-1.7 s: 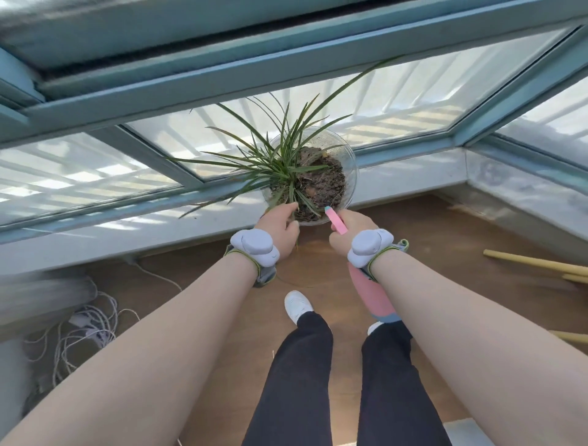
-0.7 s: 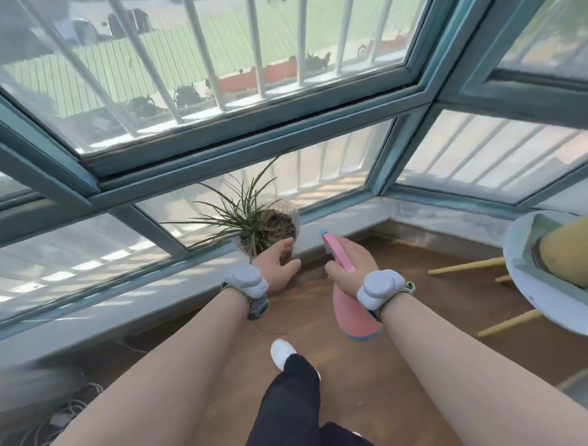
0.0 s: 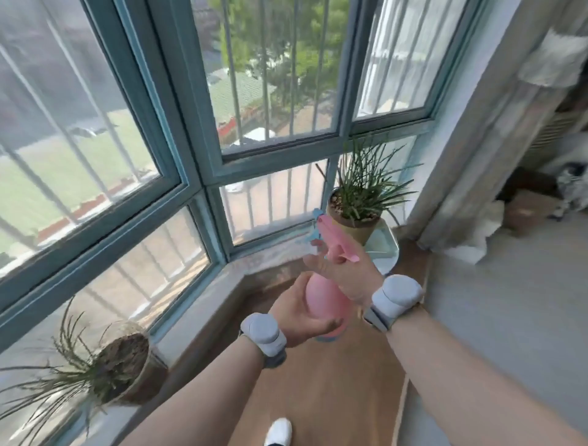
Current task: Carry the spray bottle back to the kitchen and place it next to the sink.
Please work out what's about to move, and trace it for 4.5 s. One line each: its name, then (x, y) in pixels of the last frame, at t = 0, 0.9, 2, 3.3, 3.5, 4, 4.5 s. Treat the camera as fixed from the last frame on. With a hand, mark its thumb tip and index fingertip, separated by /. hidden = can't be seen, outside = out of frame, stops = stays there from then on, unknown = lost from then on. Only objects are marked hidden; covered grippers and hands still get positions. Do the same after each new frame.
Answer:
pink spray bottle: (329, 281) outside outside outside outside outside outside
left hand: (340, 320)/(323, 273) outside outside outside outside outside outside
right hand: (302, 257)/(308, 225) outside outside outside outside outside outside

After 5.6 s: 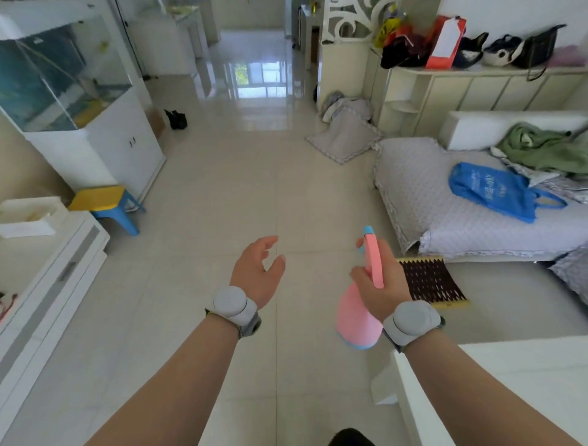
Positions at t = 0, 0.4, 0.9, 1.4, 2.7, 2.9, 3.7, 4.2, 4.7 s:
pink spray bottle: (363, 295) (376, 182) (354, 121) (338, 82) (311, 37) (310, 25) (292, 13) (289, 8) (283, 3)
left hand: (282, 253)/(278, 234) (324, 164)/(320, 155) (303, 108)/(297, 101) (312, 83)/(309, 71) (297, 34)/(295, 29) (303, 27)/(300, 22) (294, 19)/(292, 15) (292, 12)/(288, 11) (284, 5)/(282, 4)
right hand: (359, 267)/(356, 242) (373, 166)/(370, 152) (349, 110)/(347, 100) (335, 75)/(334, 68) (310, 32)/(309, 28) (307, 21)/(307, 17) (291, 7)/(291, 3) (286, 4)/outside outside

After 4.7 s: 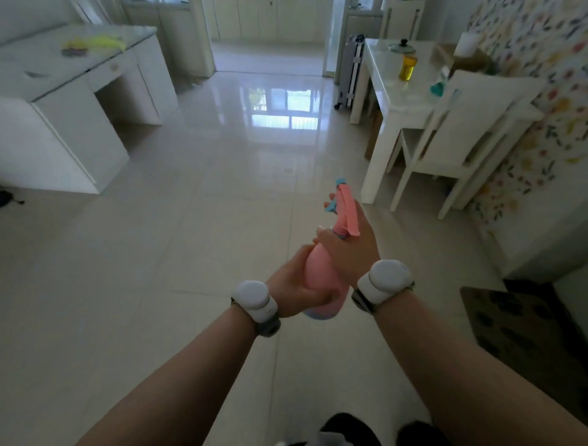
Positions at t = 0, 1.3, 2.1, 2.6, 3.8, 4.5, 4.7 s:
pink spray bottle: (330, 258) (298, 69) (292, 29) (290, 15) outside outside outside
left hand: (338, 292)/(324, 247) (270, 58)/(263, 55) (274, 27)/(269, 25) (277, 14)/(273, 14) outside outside outside
right hand: (317, 228)/(330, 195) (295, 61)/(295, 49) (289, 23)/(288, 16) (286, 8)/(287, 5) outside outside outside

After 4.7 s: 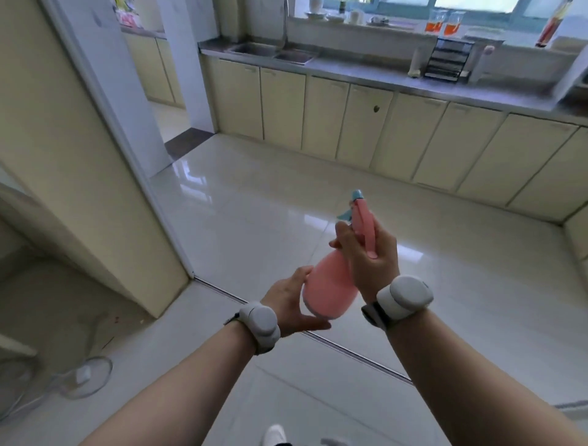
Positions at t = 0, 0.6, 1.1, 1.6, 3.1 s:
pink spray bottle: (338, 266) (340, 133) (321, 86) (335, 59) (328, 49)
left hand: (329, 324)/(317, 266) (341, 157)/(326, 141) (320, 106)/(308, 96) (334, 72)/(332, 59) (321, 45)/(319, 41)
right hand: (339, 225)/(340, 222) (335, 121)/(339, 118) (311, 85)/(319, 79) (326, 65)/(333, 62) (323, 54)/(327, 49)

